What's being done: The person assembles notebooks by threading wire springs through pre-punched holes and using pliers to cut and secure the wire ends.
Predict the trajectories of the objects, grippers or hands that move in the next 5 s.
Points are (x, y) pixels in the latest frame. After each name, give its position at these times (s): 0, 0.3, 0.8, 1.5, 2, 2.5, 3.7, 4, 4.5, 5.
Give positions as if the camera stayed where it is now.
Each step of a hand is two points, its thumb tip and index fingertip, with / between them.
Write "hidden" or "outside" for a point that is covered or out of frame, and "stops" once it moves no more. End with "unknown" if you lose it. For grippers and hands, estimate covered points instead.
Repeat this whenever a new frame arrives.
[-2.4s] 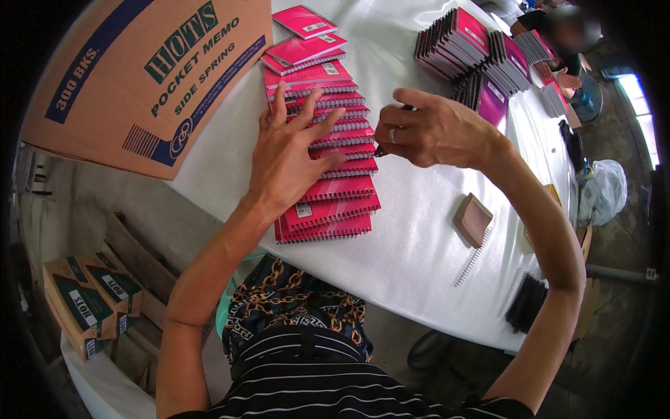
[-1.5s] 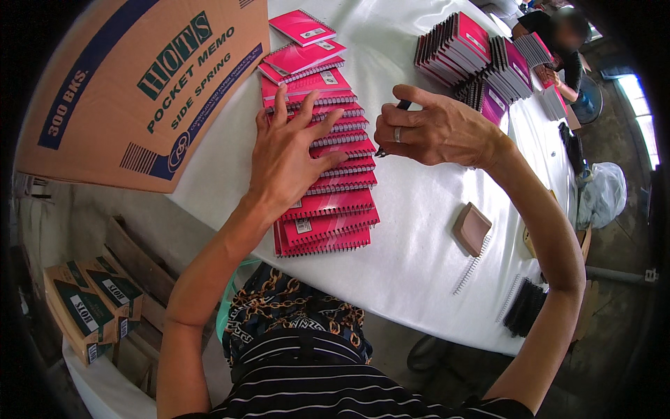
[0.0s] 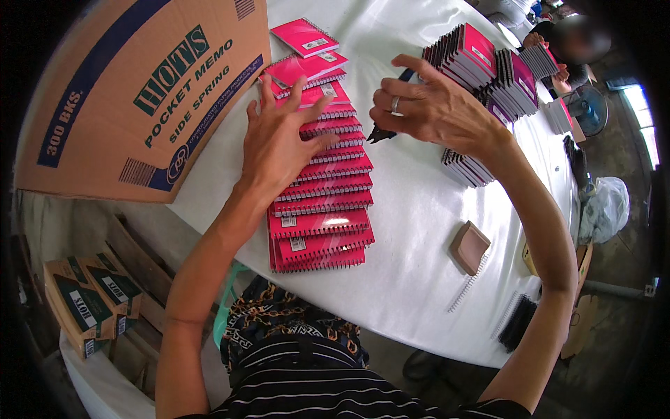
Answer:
blue-handled cutting pliers: (384, 128) (375, 132) (381, 114) (377, 116) (365, 109) (385, 71) (353, 74) (355, 78) stops
pink spiral notebook: (307, 67) (307, 67) (307, 67) (307, 67) (307, 67) (316, 60) stops
left hand: (334, 138)/(323, 98) (333, 148)/(326, 105) (330, 132)/(321, 97) (330, 131)/(322, 109) (327, 121)/(322, 106) (318, 81)/(316, 59) (325, 93)/(328, 84) stops
right hand: (403, 122)/(386, 113) (389, 122)/(379, 120) (399, 109)/(381, 99) (395, 115)/(387, 105) (385, 93)/(372, 91) (397, 75)/(383, 56) (365, 63)/(348, 63) (368, 74)/(360, 70) (371, 82)/(370, 75) (374, 79)/(361, 69)

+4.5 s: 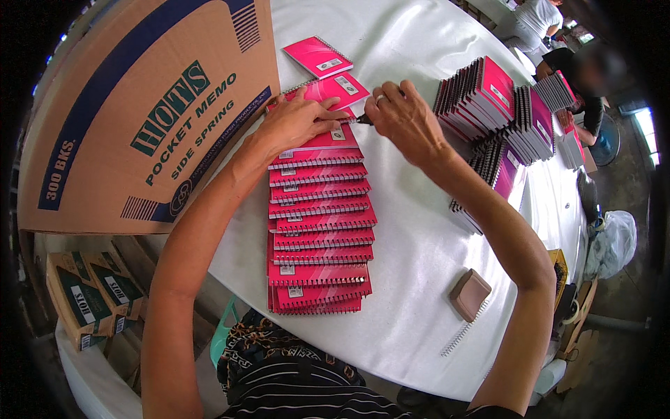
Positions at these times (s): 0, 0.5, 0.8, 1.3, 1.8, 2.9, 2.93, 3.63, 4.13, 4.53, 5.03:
blue-handled cutting pliers: (370, 118) (372, 117) (369, 120) (390, 120) (418, 112) (420, 157) (421, 166) (430, 267) stops
pink spiral notebook: (317, 58) (317, 58) (317, 58) (317, 58) (317, 58) (317, 58) (317, 58) (317, 58) (317, 58) (332, 33) (421, 149)
pink spiral notebook: (332, 91) (333, 92) (332, 92) (337, 92) (346, 112) (349, 118) (354, 130) (315, 115) (337, 114) (313, 117) (313, 117)
left hand: (338, 129)/(343, 116) (338, 130)/(342, 116) (336, 130)/(341, 117) (348, 119)/(345, 103) (357, 128)/(355, 120) (374, 131)/(390, 85) (374, 137)/(395, 95) (341, 100)/(348, 84) (345, 107)/(353, 93) (328, 106)/(334, 93) (356, 107)/(361, 24)
right hand: (385, 119)/(385, 111) (389, 115)/(376, 104) (383, 117)/(374, 105) (388, 139)/(397, 108) (424, 129)/(419, 96) (389, 130)/(410, 126) (390, 136)/(410, 134) (421, 273)/(447, 255) (362, 51)/(375, 43) (349, 49)/(365, 40) (433, 142)/(453, 135)

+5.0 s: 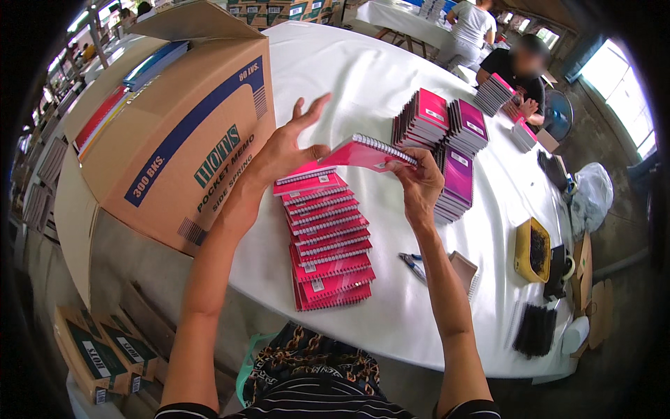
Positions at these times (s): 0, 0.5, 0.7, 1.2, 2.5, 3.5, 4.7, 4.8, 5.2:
blue-handled cutting pliers: (414, 263) (414, 263) (417, 263) (403, 269) (388, 273) (443, 268) stops
stack of pink spiral notebooks: (328, 233) (328, 233) (328, 233) (328, 233) (328, 233) (328, 233) (327, 216) (324, 204) (334, 193)
pink spiral notebook: (366, 155) (392, 238) (385, 266) (374, 268) (383, 250) (306, 151) (306, 189) (299, 182) (291, 189)
left hand: (334, 150)/(327, 99) (375, 222)/(391, 188) (376, 250)/(393, 222) (366, 254)/(391, 229) (368, 238)/(375, 205) (328, 101)/(319, 103) (319, 172)/(306, 189) (305, 167)/(301, 185) (292, 165)/(292, 170)
right hand: (387, 163)/(399, 155) (414, 268)/(428, 250) (413, 276)/(423, 260) (414, 274)/(417, 260) (404, 267)/(388, 287) (326, 151)/(319, 144) (376, 209)/(354, 222) (372, 180)/(352, 199) (377, 163)/(359, 183)

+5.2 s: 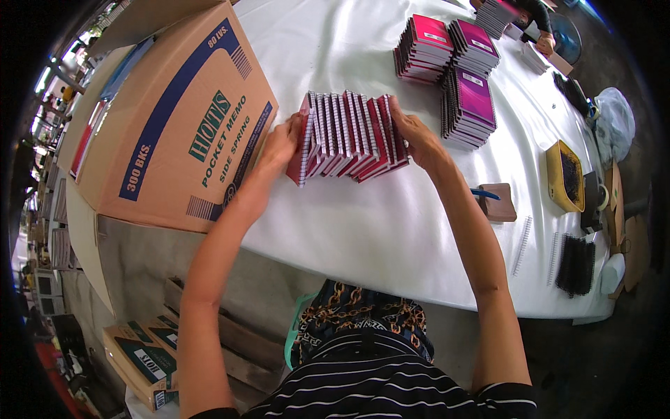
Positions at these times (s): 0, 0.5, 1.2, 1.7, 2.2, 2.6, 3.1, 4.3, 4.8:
stack of pink spiral notebooks: (350, 136) (359, 138) (405, 162) (405, 180) (389, 183) (395, 184) (396, 189) (399, 174) (404, 174)
pink spiral notebook: (301, 139) (324, 126) (415, 147) (410, 177) (390, 173) (404, 165) (419, 125) (394, 144) (401, 153)
left hand: (299, 116)/(301, 122) (316, 94)/(323, 96) (426, 112)/(367, 65) (422, 141)/(395, 131) (373, 125)/(368, 131) (388, 130)/(375, 127) (376, 129)/(382, 126) (384, 69)/(383, 82) (400, 136)/(396, 145)
right hand: (388, 95)/(375, 121) (402, 120)/(383, 132) (443, 162)/(423, 153) (423, 179)/(408, 169) (485, 148)/(451, 140) (420, 154)/(437, 140) (456, 160)/(452, 158) (454, 229)/(450, 225) (397, 250)/(387, 232)

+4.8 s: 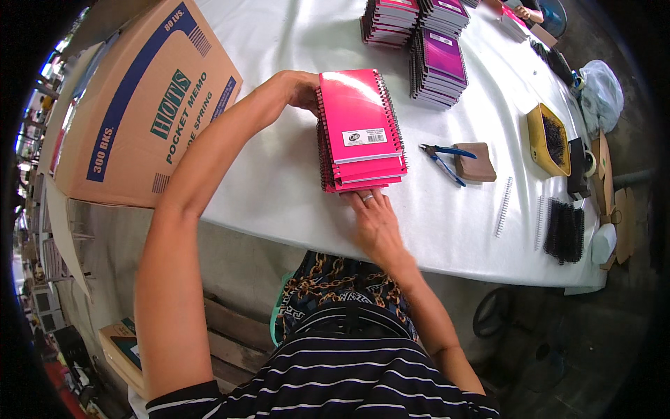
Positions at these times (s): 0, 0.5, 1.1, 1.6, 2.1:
stack of pink spiral notebooks: (359, 134) (345, 132) (345, 128) (356, 131) (348, 131)
pink spiral notebook: (356, 114) (343, 106) (343, 99) (359, 101) (356, 93)
left hand: (351, 96)/(350, 106) (307, 125)/(329, 120) (285, 102)/(289, 113) (321, 116)/(348, 124) (289, 70)/(298, 65)
right hand: (361, 214)/(348, 196) (400, 128)/(356, 139) (410, 100)/(371, 133) (406, 102)/(360, 121) (367, 208)/(351, 203)

